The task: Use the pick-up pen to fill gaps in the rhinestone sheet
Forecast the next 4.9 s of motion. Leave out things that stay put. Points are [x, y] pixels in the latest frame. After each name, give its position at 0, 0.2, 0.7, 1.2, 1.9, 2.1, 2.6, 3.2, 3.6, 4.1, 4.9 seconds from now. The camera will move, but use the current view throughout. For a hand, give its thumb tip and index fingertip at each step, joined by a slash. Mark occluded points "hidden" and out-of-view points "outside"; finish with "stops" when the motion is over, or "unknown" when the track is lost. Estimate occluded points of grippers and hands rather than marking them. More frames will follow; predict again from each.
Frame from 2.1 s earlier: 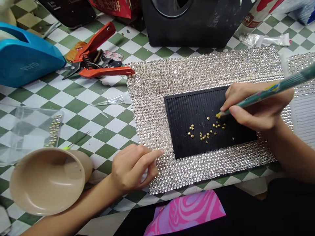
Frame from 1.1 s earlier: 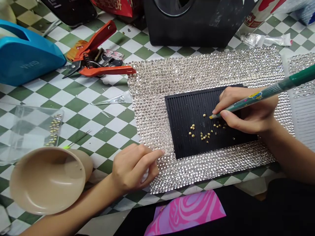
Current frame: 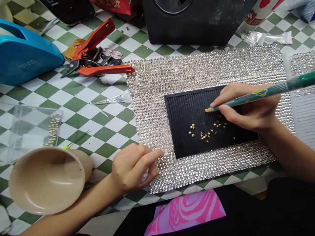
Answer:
green pick-up pen with yellow tip: [265, 93] [260, 95] [262, 83] [262, 83] [262, 84] [263, 88] [267, 78] [270, 62] [271, 87] [268, 90] [271, 86]
right hand: [216, 108]/[214, 111] [214, 108]/[209, 110] [217, 101]/[216, 105] [220, 98]/[217, 100] [218, 101]/[217, 106] [218, 101]/[215, 105] [233, 83]/[227, 87] [233, 70]/[231, 75] [227, 106]/[231, 113] [223, 110]/[228, 117] [233, 94]/[232, 100]

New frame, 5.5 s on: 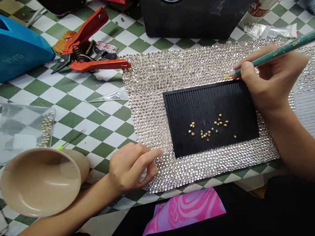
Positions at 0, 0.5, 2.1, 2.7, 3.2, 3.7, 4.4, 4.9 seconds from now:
green pick-up pen with yellow tip: [276, 54] [275, 89] [281, 54] [286, 110] [279, 111] [288, 103] [287, 54] [287, 56]
right hand: [238, 62]/[236, 69] [228, 110]/[232, 118] [245, 58]/[243, 65] [238, 112]/[235, 114] [233, 117]/[231, 119] [256, 101]/[252, 107] [247, 62]/[243, 67] [247, 65]/[242, 68]

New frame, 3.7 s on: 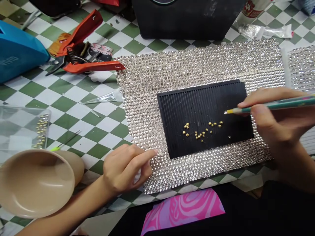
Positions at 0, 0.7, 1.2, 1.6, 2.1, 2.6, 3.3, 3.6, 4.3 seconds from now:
green pick-up pen with yellow tip: [278, 105] [278, 55] [278, 58] [288, 66] [271, 95] [271, 94] [267, 98] [274, 96] [292, 64]
crumpled white tissue: [137, 176] [137, 178] [137, 177] [138, 179] [144, 182] [161, 177] [147, 144] [139, 141] [139, 140]
left hand: [144, 153]/[156, 154] [144, 154]/[158, 157] [144, 153]/[159, 157] [145, 154]/[159, 158] [148, 156]/[163, 158] [161, 149]/[182, 149] [150, 128]/[164, 121] [144, 128]/[157, 119] [142, 125]/[159, 116]
right hand: [248, 102]/[244, 109] [240, 63]/[236, 68] [240, 66]/[236, 69] [249, 77]/[245, 76] [227, 120]/[226, 123] [229, 121]/[228, 124] [226, 126]/[227, 129] [227, 125]/[226, 128] [255, 72]/[252, 71]

